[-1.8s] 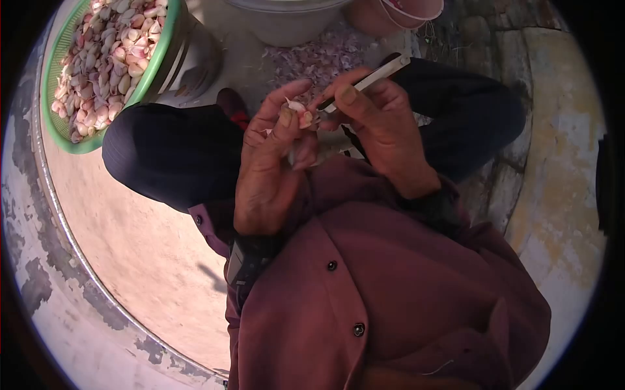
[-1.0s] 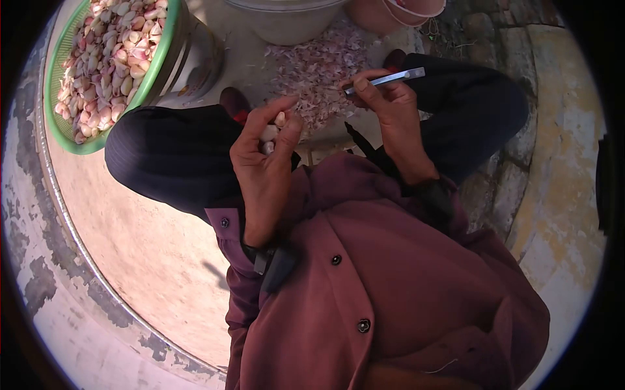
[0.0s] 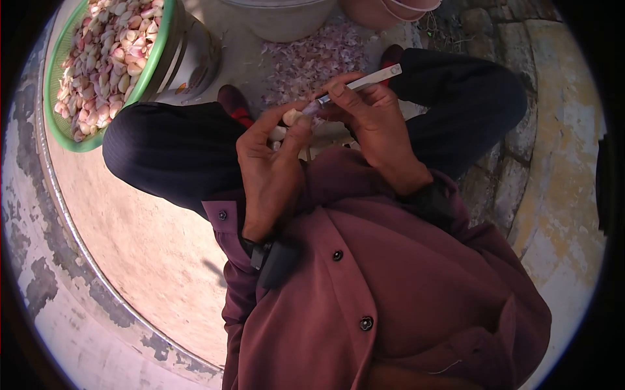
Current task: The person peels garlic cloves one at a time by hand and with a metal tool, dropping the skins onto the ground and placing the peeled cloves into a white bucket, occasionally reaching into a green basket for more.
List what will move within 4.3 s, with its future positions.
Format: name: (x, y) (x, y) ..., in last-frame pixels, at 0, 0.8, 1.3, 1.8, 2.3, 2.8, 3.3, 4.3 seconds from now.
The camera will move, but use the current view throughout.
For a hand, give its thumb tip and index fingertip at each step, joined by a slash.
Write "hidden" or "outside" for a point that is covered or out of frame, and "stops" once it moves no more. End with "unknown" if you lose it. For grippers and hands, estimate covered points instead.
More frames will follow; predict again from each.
metal tweezers: (357, 85) (355, 102) (355, 91) (377, 71) (366, 98) (380, 95) (364, 91) (373, 81)
garlic clove: (293, 117) (294, 129) (297, 120) (292, 120) (305, 131) (313, 121) (304, 111) hidden
garlic clove: (277, 134) (279, 131) (279, 129) (265, 131) (275, 134) (288, 130) (282, 124) (256, 46)
left hand: (311, 125)/(308, 110) (294, 132)/(302, 97) (309, 132)/(301, 99) (289, 122)/(289, 119) (296, 123)/(303, 124) (309, 126)/(314, 119) (300, 115)/(309, 107) (250, 0)/outside
right hand: (338, 89)/(326, 88) (313, 124)/(311, 109) (326, 104)/(317, 103) (344, 76)/(334, 74) (336, 115)/(327, 112) (340, 108)/(333, 100) (338, 107)/(329, 101) (364, 83)/(350, 91)

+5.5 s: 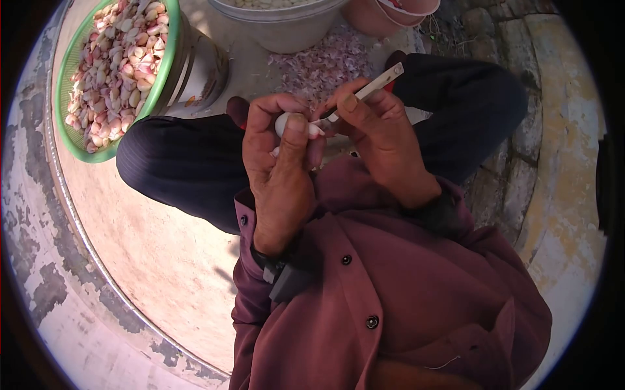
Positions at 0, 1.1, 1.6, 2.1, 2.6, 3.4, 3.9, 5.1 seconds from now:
metal tweezers: (363, 94) (371, 98) (376, 100) (374, 100) (378, 99) (373, 89) (370, 120) (373, 114)
garlic clove: (311, 130) (306, 120) (311, 123) (317, 130) (314, 119) (296, 125) (309, 124) hidden
garlic clove: (283, 124) (279, 133) (282, 136) (287, 138) (279, 139) hidden hidden outside
left hand: (297, 112)/(296, 105) (308, 124)/(307, 114) (308, 126)/(297, 121) (314, 131)/(303, 122) (300, 123)/(302, 118) (281, 117)/(288, 119) (292, 114)/(294, 126) outside
right hand: (351, 96)/(332, 101) (335, 111)/(329, 101) (349, 105)/(335, 99) (350, 107)/(339, 105) (347, 108)/(341, 103) (350, 104)/(344, 100) (327, 137)/(329, 115) (349, 134)/(342, 128)

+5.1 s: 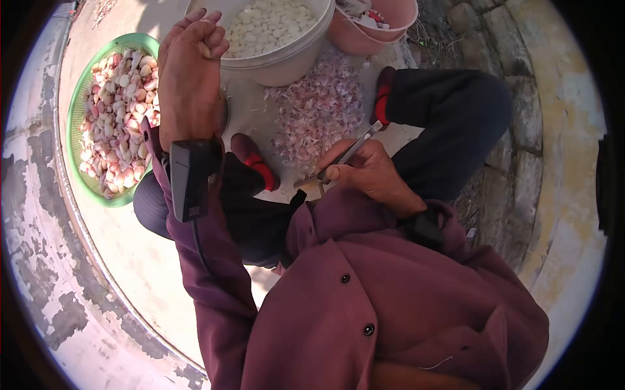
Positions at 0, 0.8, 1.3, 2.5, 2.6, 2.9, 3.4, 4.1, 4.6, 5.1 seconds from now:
metal tweezers: (352, 151) (342, 138) (341, 151) (358, 127) (355, 133) (349, 143) (346, 136) (369, 111) (354, 127) (352, 126)
garlic clove: (205, 50) (276, 169) (295, 180) (286, 168) (292, 164) (299, 167) (307, 171) (286, 166) hidden hidden
left hand: (209, 26)/(206, 12) (260, 155)/(289, 140) (271, 162)/(309, 144) (292, 171)/(287, 157) (299, 172)/(292, 154) (300, 178)/(299, 152) (310, 182)/(305, 155) (280, 169)/(289, 152) outside (248, 140)/(260, 131)
right hand: (330, 173)/(325, 168) (312, 164)/(304, 145) (315, 178)/(308, 166) (334, 137)/(330, 132) (329, 147)/(325, 140) (313, 166)/(311, 156) (330, 144)/(322, 146) (345, 119)/(342, 114) (326, 142)/(323, 137) (324, 140)/(322, 135)

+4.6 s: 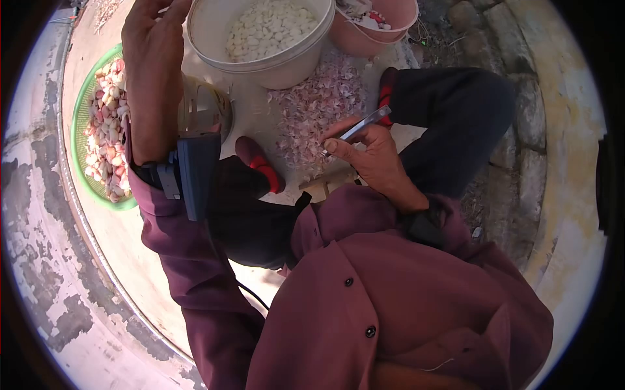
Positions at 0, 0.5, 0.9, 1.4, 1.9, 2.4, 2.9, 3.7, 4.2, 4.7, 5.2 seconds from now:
metal tweezers: (357, 129) (355, 128) (334, 155) (348, 158) (349, 165) (354, 162) (355, 162) (355, 154) (367, 132) (354, 141) (357, 142)
garlic clove: hidden (265, 144) (294, 171) (295, 174) (304, 178) (305, 173) (305, 178) (306, 175) (300, 169) (313, 173) (318, 173)
garlic clove: hidden (272, 153) (299, 192) (298, 194) (305, 196) (302, 190) hidden hidden hidden (287, 186) (290, 187)
garlic clove: hidden (263, 179) (291, 204) (291, 207) (294, 205) (297, 203) (279, 200) (281, 199) (280, 196) (283, 199) (286, 201)
left hand: outside (253, 143)/(265, 134) (277, 166)/(299, 168) (280, 168)/(301, 172) (290, 166)/(308, 174) (289, 166)/(303, 164) (290, 173)/(297, 170) (298, 170)/(301, 166) (295, 169)/(296, 160) (304, 174)/(305, 171) (310, 176)/(306, 170)
right hand: (330, 144)/(327, 139) (328, 142)/(325, 137) (309, 179)/(303, 169) (314, 173)/(311, 157) (314, 184)/(311, 168) (321, 179)/(318, 161) (321, 186)/(318, 168) (323, 172)/(321, 163) (338, 140)/(332, 137) (336, 154)/(327, 149) (339, 152)/(328, 151)

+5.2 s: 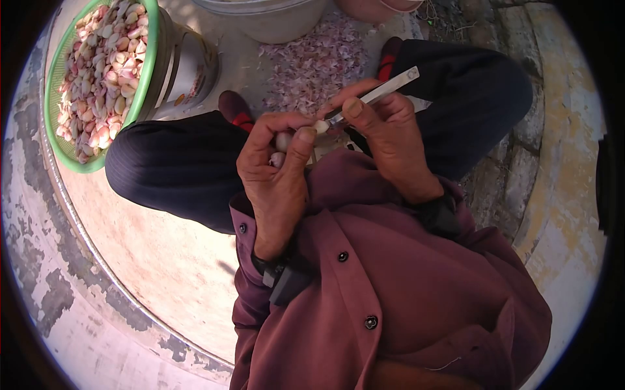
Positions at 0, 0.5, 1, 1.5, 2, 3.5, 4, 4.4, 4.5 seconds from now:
metal tweezers: (373, 96) (370, 94) (368, 93) (380, 90) (375, 127) (379, 98) (371, 77) (371, 80) (369, 85)
garlic clove: (320, 127) (316, 124) (302, 120) (299, 120) (312, 133) hidden hidden hidden hidden
garlic clove: (284, 141) (288, 139) (292, 137) (293, 142) hidden hidden (284, 106) (287, 122) (296, 118)
left hand: (311, 130)/(305, 122) (299, 121)/(304, 121) (310, 121)/(314, 106) (281, 114)/(304, 113) (297, 117)/(301, 118) outside (279, 98)/(283, 84) (284, 114)/(293, 96) (283, 118)/(288, 100)
right hand: (350, 103)/(336, 102) (355, 97)/(339, 100) (344, 100)/(335, 98) (346, 101)/(342, 92) (331, 151)/(332, 123) (359, 111)/(349, 113) (347, 88)/(338, 86) (343, 93)/(332, 88) (339, 96)/(326, 92)

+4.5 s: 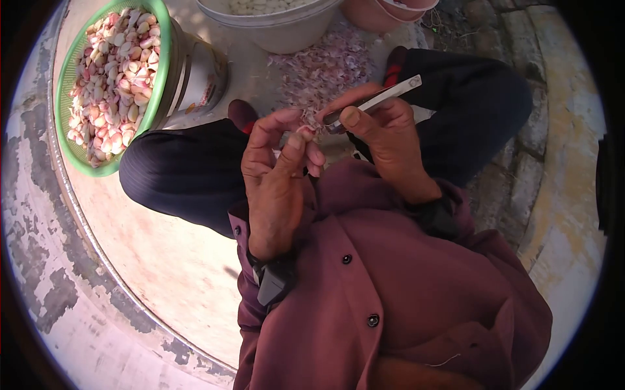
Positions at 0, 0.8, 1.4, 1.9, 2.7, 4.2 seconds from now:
metal tweezers: (373, 101) (362, 113) (371, 111) (384, 99) (366, 112) (371, 110)
garlic clove: (306, 133) (331, 152) (312, 130) (311, 133) (322, 147) (318, 138)
garlic clove: hidden (296, 161) (291, 156) (285, 154) (293, 153) hidden
left hand: (293, 133)/(298, 115) (322, 153)/(318, 139) (321, 136)/(313, 114) (311, 132)/(307, 127) (316, 142)/(305, 128) (317, 141)/(309, 133)
right hand: (346, 112)/(333, 108) (360, 114)/(342, 124) (338, 127)/(331, 121) (354, 107)/(348, 99) (353, 117)/(340, 122) (336, 125)/(331, 114)

